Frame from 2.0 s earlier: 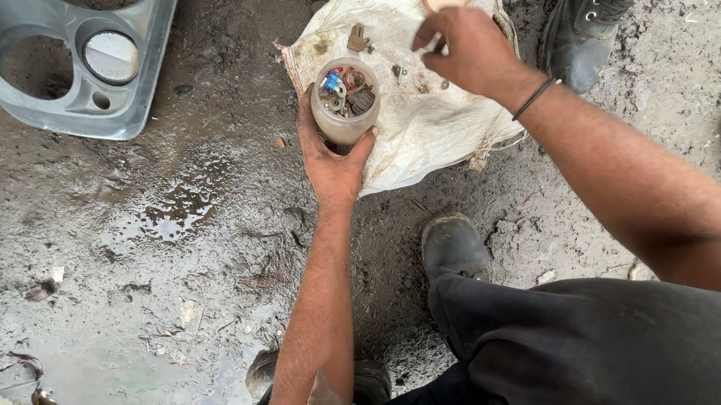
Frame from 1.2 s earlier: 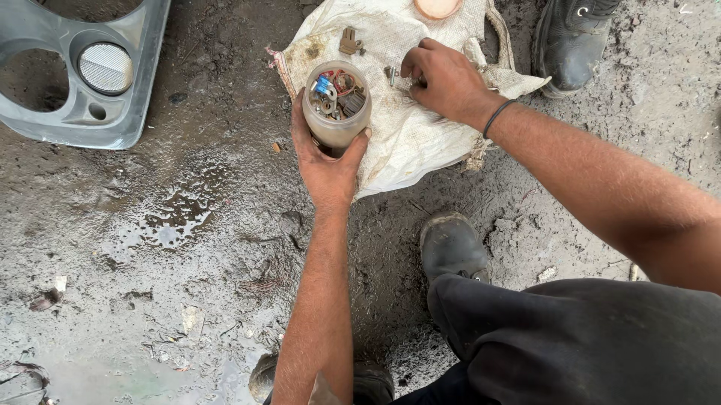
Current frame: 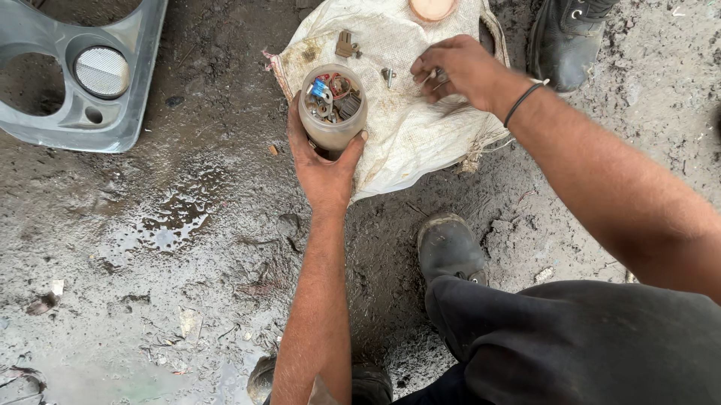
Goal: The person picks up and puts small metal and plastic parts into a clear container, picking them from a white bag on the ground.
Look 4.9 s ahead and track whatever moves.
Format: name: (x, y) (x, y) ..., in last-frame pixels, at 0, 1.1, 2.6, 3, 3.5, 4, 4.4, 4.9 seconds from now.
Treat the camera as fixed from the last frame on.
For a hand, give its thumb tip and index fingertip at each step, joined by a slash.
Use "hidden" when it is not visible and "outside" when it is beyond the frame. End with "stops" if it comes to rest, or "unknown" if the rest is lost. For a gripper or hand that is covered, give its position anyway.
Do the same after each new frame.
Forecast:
small metal bolt: (388, 77) (388, 77) (388, 77) (388, 77) (386, 71) (407, 55) hidden hidden
small metal nut: (440, 77) (429, 64) (421, 51) (416, 65) (415, 47) hidden hidden hidden
right hand: (425, 57)/(418, 68) (420, 78)/(422, 69) (397, 66)/(406, 65) (402, 82)/(410, 75) (393, 62)/(398, 59) (388, 39)/(387, 48) (334, 82)/(319, 77) (369, 55)/(350, 33)

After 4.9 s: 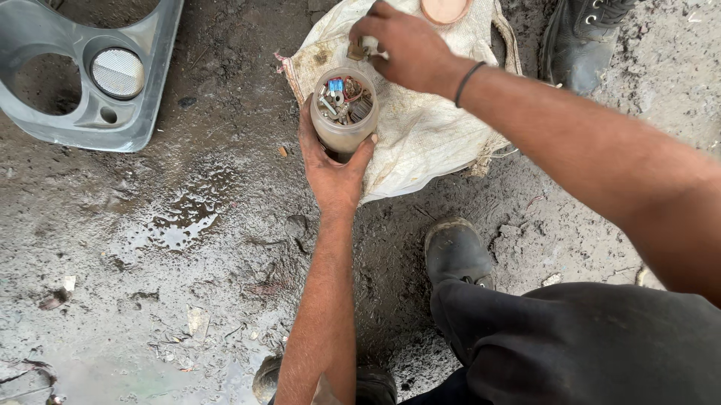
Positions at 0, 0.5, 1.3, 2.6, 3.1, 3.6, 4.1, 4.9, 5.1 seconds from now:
clear plastic jar: (344, 110) (342, 109) (340, 112) (338, 118) (336, 128) (342, 90) (353, 99) (339, 117) (342, 116)
brown plastic connector: (357, 51) (367, 51) (420, 37) (332, 96) hidden hidden hidden (338, 97) (338, 101)
left hand: (375, 142)/(305, 103) (374, 141)/(304, 105) (374, 143)/(303, 106) (373, 143)/(303, 103) (370, 139)/(311, 109) (363, 136)/(319, 110) (369, 140)/(326, 117) (373, 148)/(305, 104) (376, 147)/(303, 98)
right hand: (377, 59)/(359, 38) (395, 57)/(380, 33) (402, 19)/(405, 32) (351, 98)/(342, 81) (298, 127)/(296, 117) (274, 153)/(274, 144) (251, 161)/(250, 151) (357, 116)/(349, 111) (360, 137)/(354, 125)

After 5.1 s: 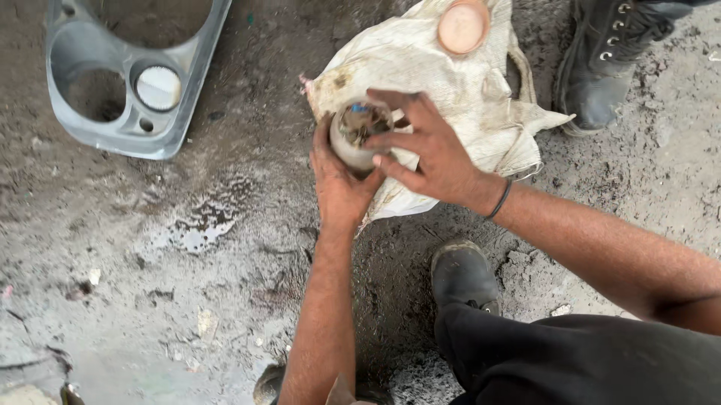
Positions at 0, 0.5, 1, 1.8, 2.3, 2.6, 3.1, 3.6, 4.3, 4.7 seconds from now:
clear plastic jar: (360, 135) (348, 133) (342, 132) (336, 147) (334, 148) (340, 147) (343, 142) (369, 140) (373, 137) (382, 143)
round pinkish jar lid: (463, 27) (461, 22) (436, 54) (419, 75) (419, 75) (420, 78) (421, 82) (423, 86) (395, 126) (402, 134)
brown plastic connector: (358, 120) (337, 121) (329, 125) (319, 141) (316, 142) (325, 140) (332, 132) (366, 128) hidden hidden
left hand: (391, 167)/(324, 116) (387, 152)/(316, 123) (379, 152)/(318, 123) (372, 162)/(310, 144) (370, 165)/(314, 144) (377, 164)/(315, 139) (382, 162)/(313, 136) (399, 162)/(335, 122) (406, 160)/(346, 118) (408, 169)/(354, 116)
right hand: (372, 162)/(367, 149) (444, 57)/(459, 24) (435, 86)/(455, 70) (378, 111)/(376, 103) (373, 119)/(373, 106) (373, 107)/(380, 98) (390, 93)/(391, 82) (410, 108)/(424, 60) (375, 166)/(382, 113) (401, 177)/(374, 115)

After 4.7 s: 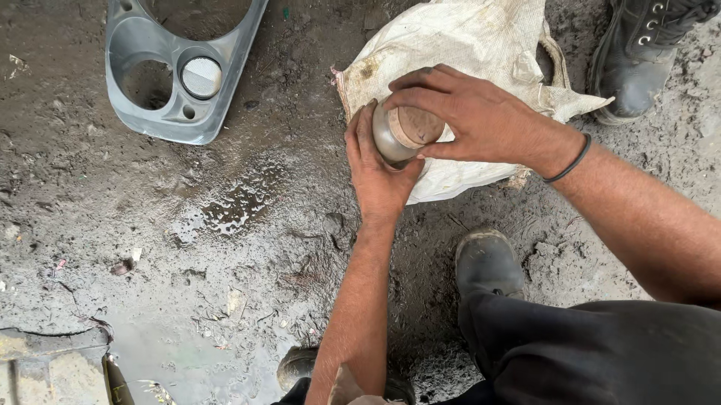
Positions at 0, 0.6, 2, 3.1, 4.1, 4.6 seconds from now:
clear plastic jar: (400, 130) (400, 128) (408, 128) (407, 124) (457, 46) (448, 41)
round pinkish jar lid: (418, 120) (417, 119) (424, 120) (423, 115) (460, 20) (452, 29)
left hand: (426, 157)/(373, 104) (423, 160)/(377, 104) (430, 157)/(383, 100) (430, 152)/(382, 97) (419, 154)/(402, 137) (364, 127)/(358, 117)
right hand: (417, 163)/(391, 101) (407, 116)/(410, 70) (424, 163)/(404, 94) (421, 158)/(408, 86) (454, 82)/(476, 3) (368, 125)/(375, 102)

